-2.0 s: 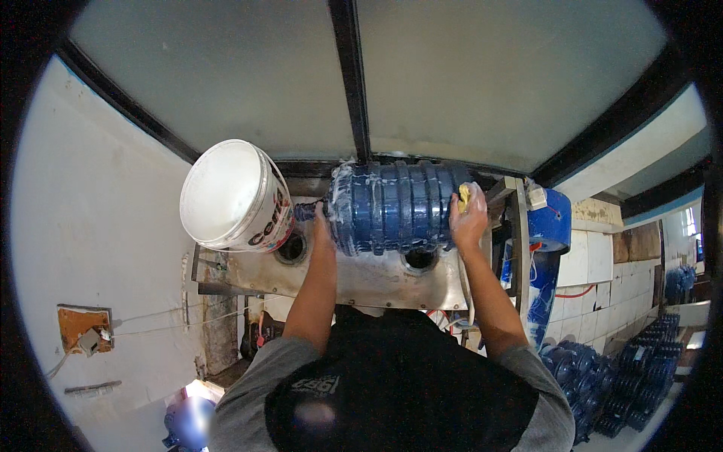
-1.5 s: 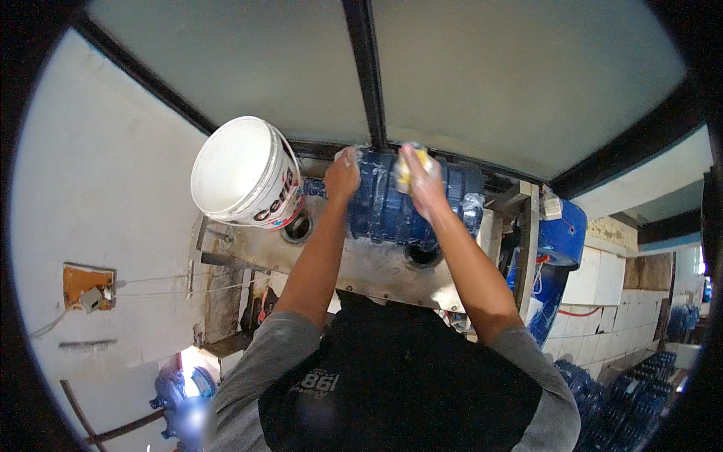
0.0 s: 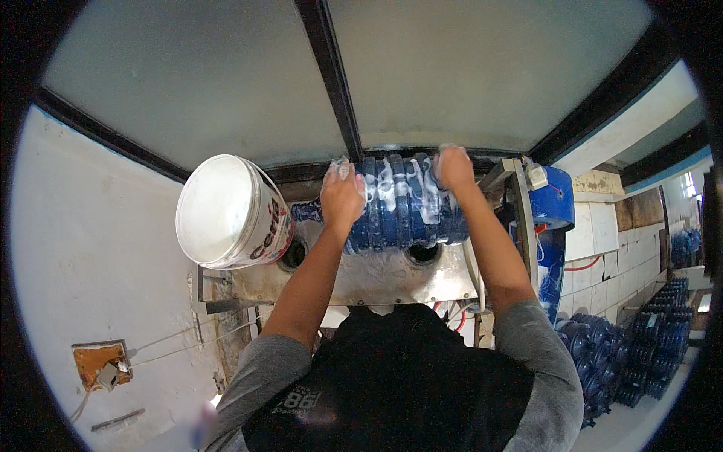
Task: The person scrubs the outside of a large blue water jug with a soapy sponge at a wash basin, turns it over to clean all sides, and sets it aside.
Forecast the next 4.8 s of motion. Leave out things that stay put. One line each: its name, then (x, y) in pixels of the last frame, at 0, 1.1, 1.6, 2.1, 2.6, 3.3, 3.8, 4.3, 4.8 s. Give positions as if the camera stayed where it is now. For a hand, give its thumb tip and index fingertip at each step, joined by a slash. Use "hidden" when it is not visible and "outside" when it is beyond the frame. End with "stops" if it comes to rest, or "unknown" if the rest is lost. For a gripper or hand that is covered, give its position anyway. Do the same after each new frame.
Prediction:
yellow soapy sponge: (447, 158) (446, 160) (456, 201) (417, 187) (426, 166) (437, 175) (416, 158) (396, 169) (390, 200)
left hand: (358, 177)/(348, 164) (354, 187)/(346, 173) (353, 191)/(346, 176) (349, 180)/(335, 166) (351, 170)/(336, 161) (354, 169)/(338, 159) (357, 174)/(338, 163) (356, 188)/(337, 172) (354, 200)/(340, 183)
right hand: (441, 162)/(445, 160) (439, 165)/(447, 150) (449, 211)/(458, 179) (412, 197)/(414, 175) (413, 175)/(420, 163) (426, 181)/(438, 166) (403, 165)/(412, 154) (389, 177)/(393, 162) (380, 207)/(381, 181)

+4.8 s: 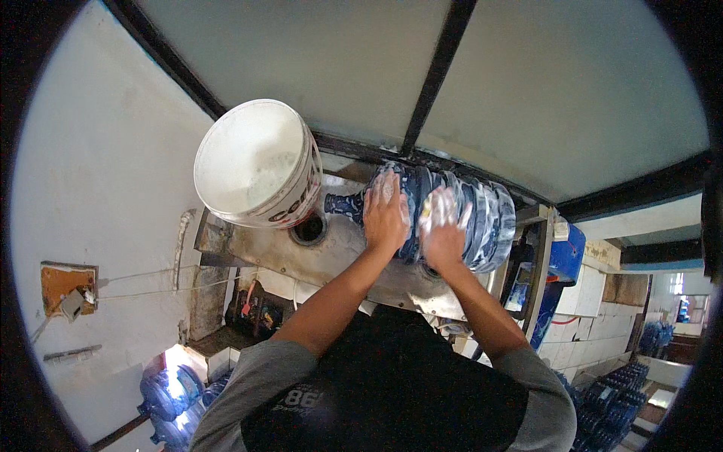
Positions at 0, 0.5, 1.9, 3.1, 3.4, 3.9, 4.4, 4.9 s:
yellow soapy sponge: (437, 209) (416, 201) (416, 194) (376, 221) (404, 179) (407, 210) (405, 218) (401, 177)
left hand: (404, 196)/(396, 175) (401, 213)/(394, 189) (385, 183)/(390, 166) (369, 212)/(364, 191) (390, 183)/(391, 171) (367, 230)/(354, 212) (346, 241)/(346, 222) (346, 228)/(348, 221)
right hand: (425, 212)/(435, 188) (401, 210)/(406, 191) (393, 202)/(404, 183) (368, 231)/(368, 205) (395, 185)/(403, 172) (392, 216)/(402, 195) (389, 226)/(400, 204) (379, 190)/(384, 188)

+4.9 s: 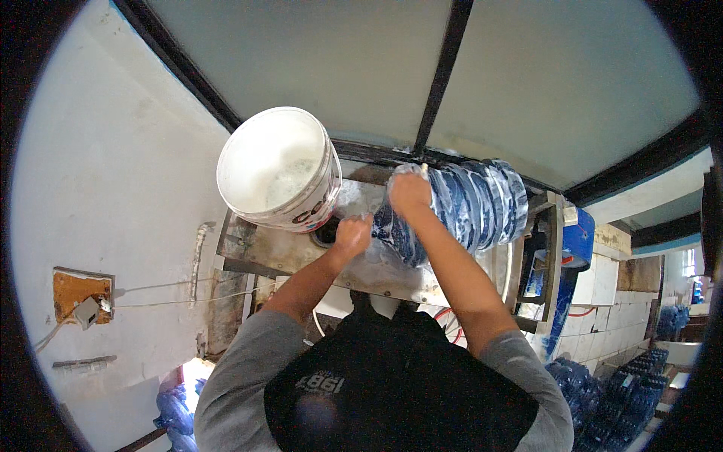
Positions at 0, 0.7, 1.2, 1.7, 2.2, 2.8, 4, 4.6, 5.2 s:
yellow soapy sponge: (412, 174) (464, 232) (520, 186) (510, 214) (495, 249) (488, 173) (466, 187) (474, 170) (477, 173)
left hand: (364, 229)/(365, 222) (358, 222)/(360, 210) (354, 211)/(359, 197) (356, 207)/(360, 184) (423, 160)/(400, 149) (410, 149)/(397, 142) (415, 151)/(401, 141) stops
right hand: (393, 187)/(398, 186) (456, 234)/(465, 214) (517, 180)/(520, 182) (501, 208)/(519, 202) (485, 243)/(512, 235) (484, 176)/(485, 172) (450, 191)/(465, 180) (493, 162)/(476, 154) (468, 173)/(476, 169)

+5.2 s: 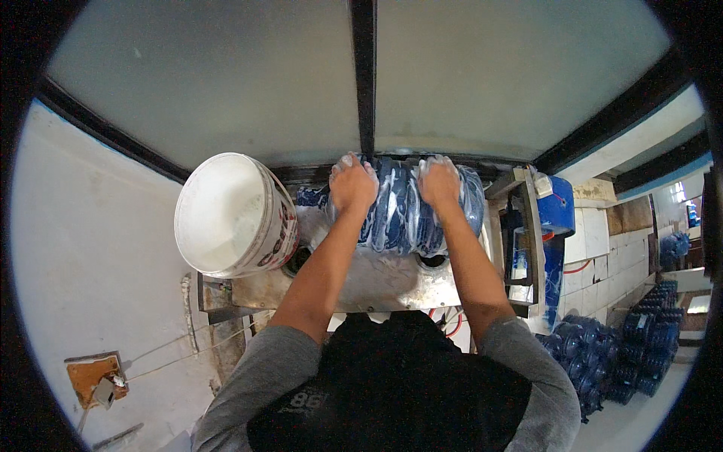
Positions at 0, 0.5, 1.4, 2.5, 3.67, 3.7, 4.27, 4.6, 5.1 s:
yellow soapy sponge: (434, 168) (433, 157) (403, 221) (385, 158) (387, 157) (387, 154) (384, 212) (382, 165) (469, 175)
left hand: (366, 164)/(348, 154) (365, 166)/(348, 155) (364, 166)/(348, 155) (349, 154)/(360, 160) (329, 164)/(337, 153) (329, 164)/(339, 152) (367, 179)/(358, 163) (369, 219)/(350, 193) (349, 177)/(343, 167)
right hand: (424, 172)/(432, 165) (413, 161)/(423, 161) (398, 225)/(401, 201) (377, 163)/(384, 156) (368, 166)/(377, 160) (368, 161)/(377, 159) (374, 222)/(375, 198) (363, 167)/(375, 168) (453, 183)/(464, 175)

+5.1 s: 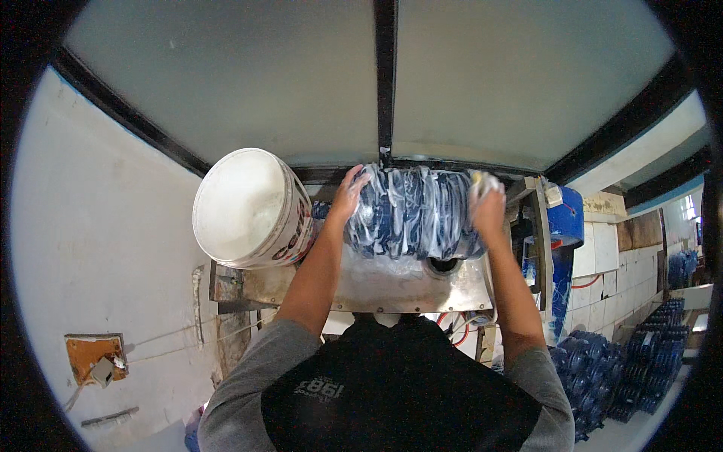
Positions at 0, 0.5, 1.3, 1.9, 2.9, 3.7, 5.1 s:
large blue water jug: (413, 212) (408, 235) (415, 221) stops
yellow soapy sponge: (480, 182) (489, 206) (465, 201) (470, 213) (447, 204) (463, 203) (408, 218)
left hand: (365, 179)/(359, 169) (340, 196)/(342, 208) (367, 186)/(347, 181) (368, 188)/(351, 180) (375, 188)/(359, 179) (378, 189)/(361, 180) (377, 187)/(367, 181)
right hand: (465, 189)/(476, 181) (467, 208)/(483, 207) (451, 209)/(459, 189) (461, 220)/(462, 199) (433, 217)/(443, 195) (441, 205)/(450, 191) (392, 226)/(396, 199)

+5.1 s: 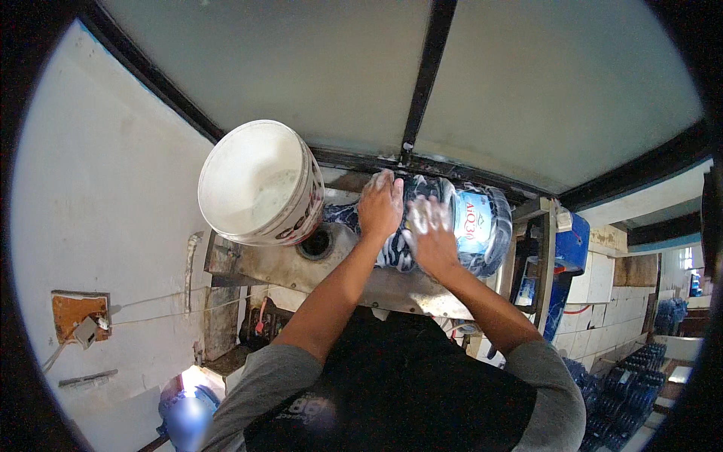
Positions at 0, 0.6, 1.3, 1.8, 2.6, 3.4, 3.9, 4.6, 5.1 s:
large blue water jug: (434, 225) (431, 223) (432, 222) (432, 225) (427, 225) (425, 211) (426, 218) stops
yellow soapy sponge: (424, 218) (416, 195) (419, 179) (464, 194) (498, 193) (485, 249) (491, 184) (482, 187) (473, 205)
left hand: (399, 181)/(388, 173) (390, 186)/(378, 168) (396, 197)/(390, 174) (398, 198)/(386, 175) (380, 227)/(364, 193) (355, 188)/(357, 172) (389, 180)/(369, 165) (394, 185)/(375, 170) (390, 188)/(370, 171)
right hand: (406, 223)/(415, 197) (400, 204)/(402, 184) (414, 181)/(419, 177) (447, 196)/(457, 186) (497, 188)/(501, 197) (473, 247)/(499, 236) (479, 189)/(490, 174) (472, 184)/(481, 182) (457, 205)/(467, 190)

